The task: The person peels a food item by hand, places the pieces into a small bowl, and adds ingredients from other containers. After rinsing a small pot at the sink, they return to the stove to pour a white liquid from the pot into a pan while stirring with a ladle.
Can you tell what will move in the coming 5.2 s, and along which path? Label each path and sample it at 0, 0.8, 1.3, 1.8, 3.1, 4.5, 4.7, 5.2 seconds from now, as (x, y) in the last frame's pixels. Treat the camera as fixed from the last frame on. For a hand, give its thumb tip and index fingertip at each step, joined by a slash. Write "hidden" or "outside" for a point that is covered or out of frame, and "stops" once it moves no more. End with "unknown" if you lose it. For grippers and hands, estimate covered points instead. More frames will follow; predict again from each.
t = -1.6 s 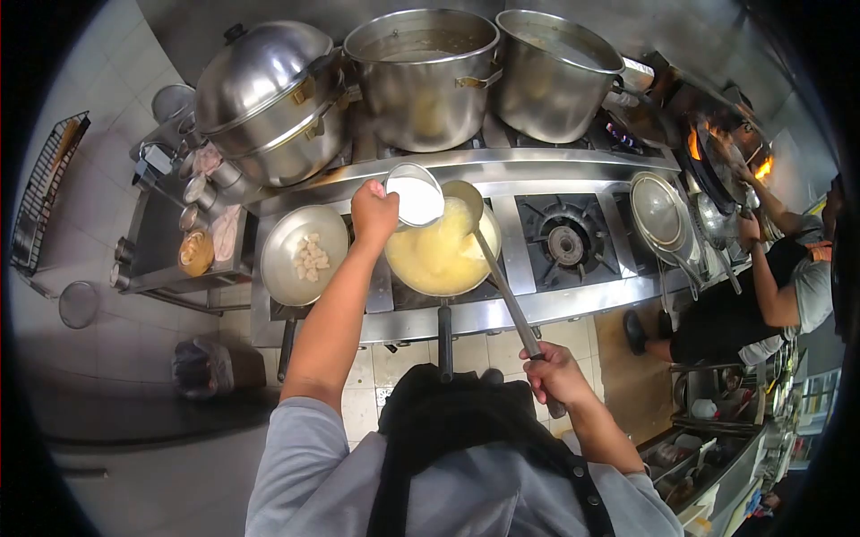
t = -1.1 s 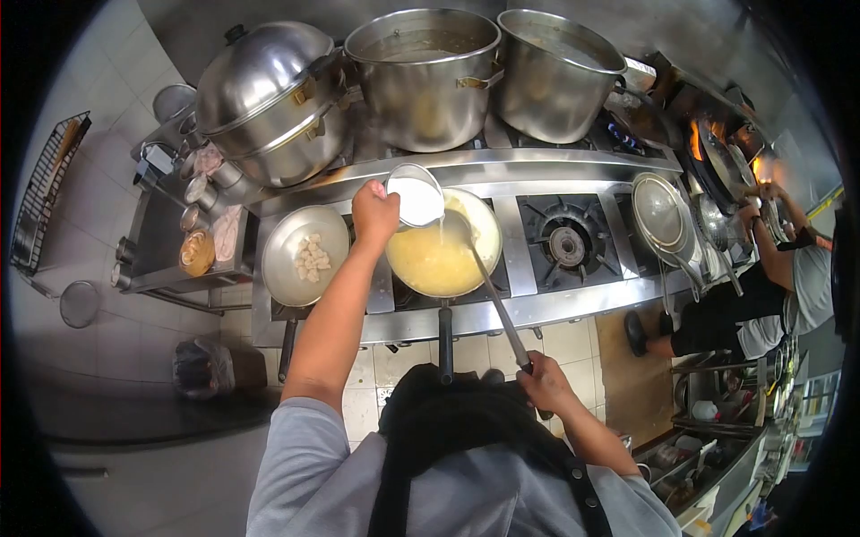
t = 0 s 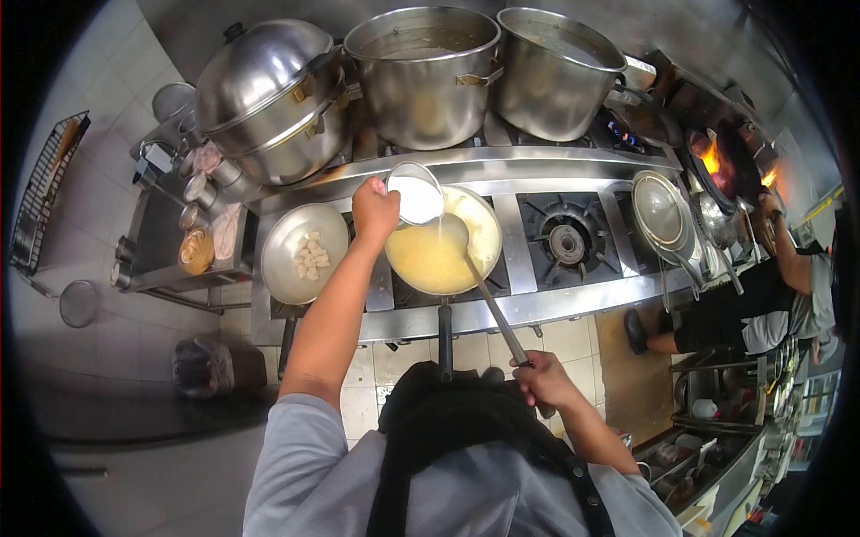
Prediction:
long-handled metal ladle: (489, 299) (509, 285) (505, 309) (506, 283) (497, 296) (495, 308) (502, 293) (489, 295)
right hand: (520, 369)/(516, 364) (535, 362)/(539, 351) (529, 368)/(521, 363) (526, 365)/(531, 358) (522, 366)/(527, 359) (528, 362)/(517, 358) stops

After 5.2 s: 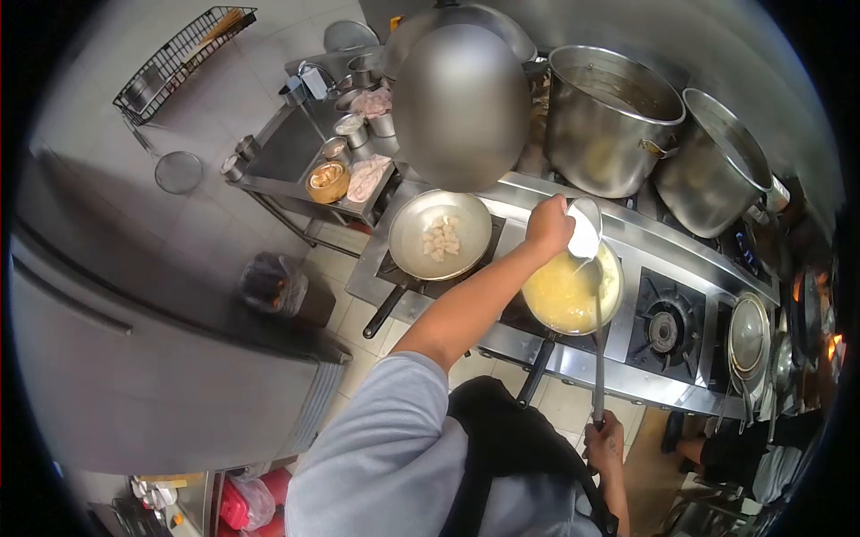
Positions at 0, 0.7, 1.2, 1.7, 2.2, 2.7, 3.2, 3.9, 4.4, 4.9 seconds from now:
small steel cup: (582, 228) (581, 226) (580, 227) (580, 227) (579, 224) (578, 224) (585, 222) (586, 219) (566, 225) (555, 230)
long-handled metal ladle: (599, 349) (617, 344) (595, 358) (616, 344) (595, 352) (616, 349) (603, 349) (613, 346) (581, 349) (600, 347)
left hand: (564, 215)/(562, 210) (565, 214)/(558, 211) (565, 215)/(558, 213) (566, 214)/(558, 213) (563, 212)/(555, 210) (563, 210)/(554, 207) (571, 208)/(563, 206) (570, 205)/(562, 204) (546, 212)/(539, 210) (537, 216)/(529, 216)
right hand: (593, 422)/(593, 414) (604, 422)/(603, 415) (591, 425)/(588, 419) (601, 424)/(599, 416) (591, 423)/(593, 418) (602, 425)/(599, 417) (591, 416)/(594, 415) (591, 423)/(591, 416) (576, 415)/(585, 409) (582, 419)/(593, 416)

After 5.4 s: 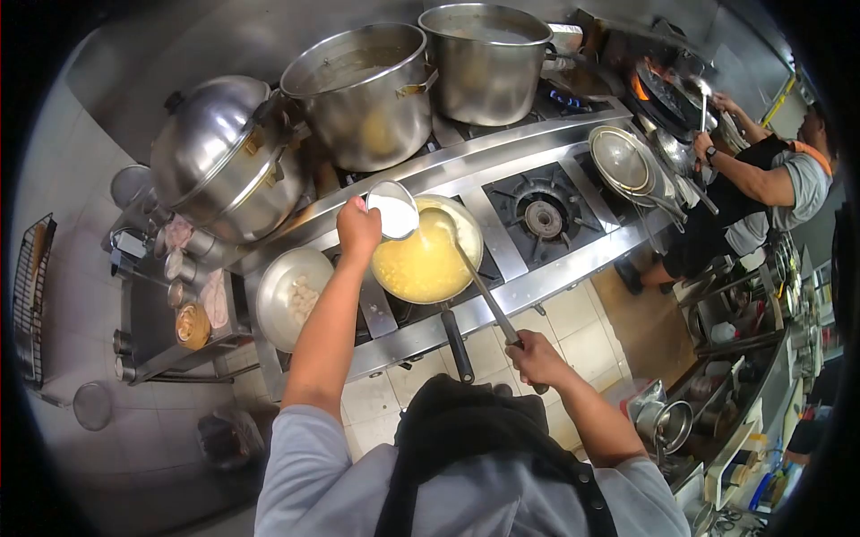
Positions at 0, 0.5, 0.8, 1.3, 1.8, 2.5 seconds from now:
small steel cup: (391, 209) (388, 204) (387, 199) (386, 194) (385, 188) (377, 204)
left hand: (370, 207)/(362, 212) (367, 201)/(361, 203) (366, 197)/(360, 199) (364, 192)/(357, 198) (361, 186)/(351, 193) (349, 204)/(344, 209)

